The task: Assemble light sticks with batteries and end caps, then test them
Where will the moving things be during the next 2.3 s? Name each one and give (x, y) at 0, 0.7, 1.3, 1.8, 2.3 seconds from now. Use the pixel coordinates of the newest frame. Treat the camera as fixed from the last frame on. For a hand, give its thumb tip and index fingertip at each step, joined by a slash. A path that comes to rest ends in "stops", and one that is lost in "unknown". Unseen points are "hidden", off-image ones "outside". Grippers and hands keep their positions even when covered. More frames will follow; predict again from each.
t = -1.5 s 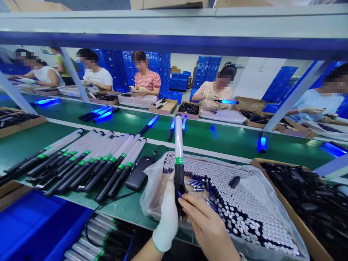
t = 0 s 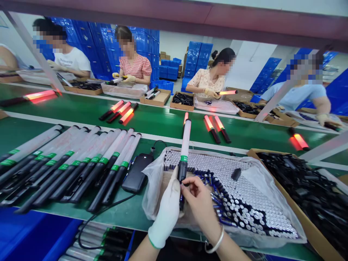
light stick with black handle: hidden (185, 165) (187, 165) (189, 164) (195, 162)
small blue battery: hidden (210, 198) (183, 187) (184, 183) hidden
right hand: (181, 184)/(182, 182) (212, 200)/(203, 196) (190, 191)/(184, 188) (188, 187)/(184, 180) (257, 240)/(244, 235)

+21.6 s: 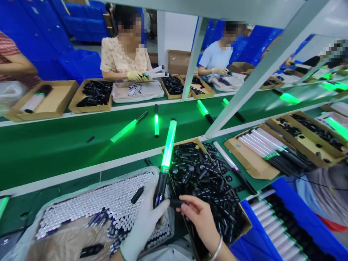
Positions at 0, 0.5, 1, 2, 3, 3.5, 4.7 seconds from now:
light stick with black handle: (164, 170) (166, 174) (159, 177) (162, 180) hidden hidden (146, 175)
left hand: (169, 196)/(160, 180) (170, 198)/(161, 183) (165, 205)/(154, 188) (167, 205)/(155, 188) unknown
right hand: (185, 202)/(180, 195) (206, 206)/(203, 189) (190, 189)/(189, 172) (195, 208)/(190, 201) unknown

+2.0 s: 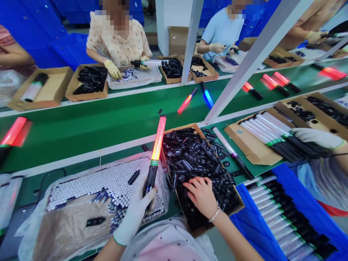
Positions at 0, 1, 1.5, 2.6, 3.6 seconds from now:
light stick with black handle: (154, 164) hidden hidden (137, 159) hidden

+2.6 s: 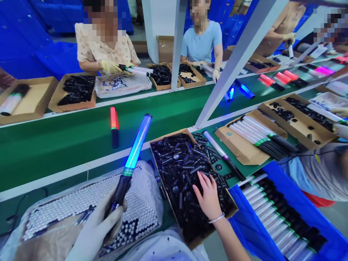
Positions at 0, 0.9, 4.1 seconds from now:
light stick with black handle: (128, 173) hidden (81, 179)
right hand: (194, 185)/(198, 172) (206, 186)/(197, 179) (47, 250)/(40, 240)

